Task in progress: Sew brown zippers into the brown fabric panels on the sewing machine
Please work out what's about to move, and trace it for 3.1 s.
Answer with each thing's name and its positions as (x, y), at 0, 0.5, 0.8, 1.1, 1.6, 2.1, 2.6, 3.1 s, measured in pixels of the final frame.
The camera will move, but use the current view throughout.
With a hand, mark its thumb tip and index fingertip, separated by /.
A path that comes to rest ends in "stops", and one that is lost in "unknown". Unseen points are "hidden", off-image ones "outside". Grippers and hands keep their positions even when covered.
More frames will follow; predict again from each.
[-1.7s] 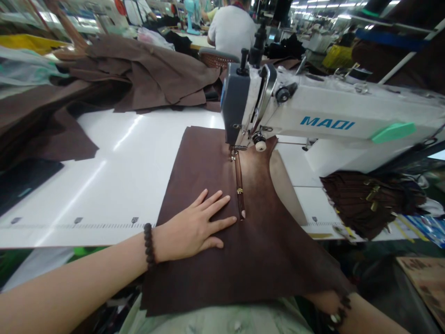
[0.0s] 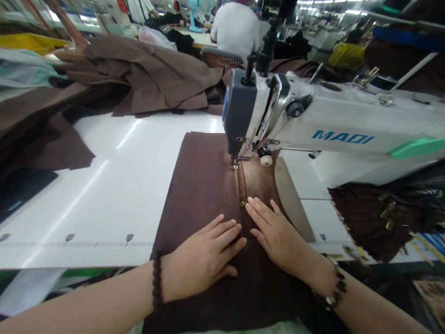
brown fabric panel with zipper and lining: (233, 223) (235, 218) (234, 213) (233, 200) (228, 182) (225, 170) stops
left hand: (239, 272)/(246, 242) (241, 266)/(248, 240) (239, 256)/(245, 231) (238, 235)/(244, 216) (234, 214)/(241, 201) (232, 198)/(240, 188) (231, 199)/(238, 186) (237, 207)/(241, 187)
right hand: (255, 228)/(245, 207) (256, 225)/(244, 206) (255, 217)/(243, 199) (251, 203)/(242, 187) (247, 187)/(240, 173) (246, 176)/(240, 166) (239, 176)/(240, 170) (243, 173)/(239, 172)

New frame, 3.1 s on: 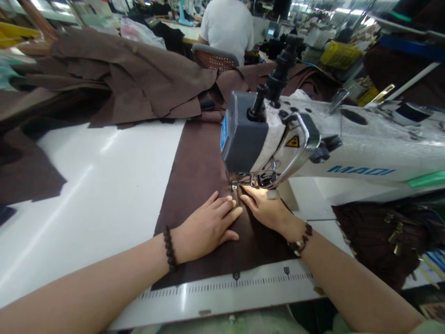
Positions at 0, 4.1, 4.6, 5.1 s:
brown fabric panel with zipper and lining: (224, 188) (284, 211) stops
left hand: (238, 236)/(242, 212) (220, 206)/(226, 201) (228, 198)/(225, 201) (226, 203)/(234, 203)

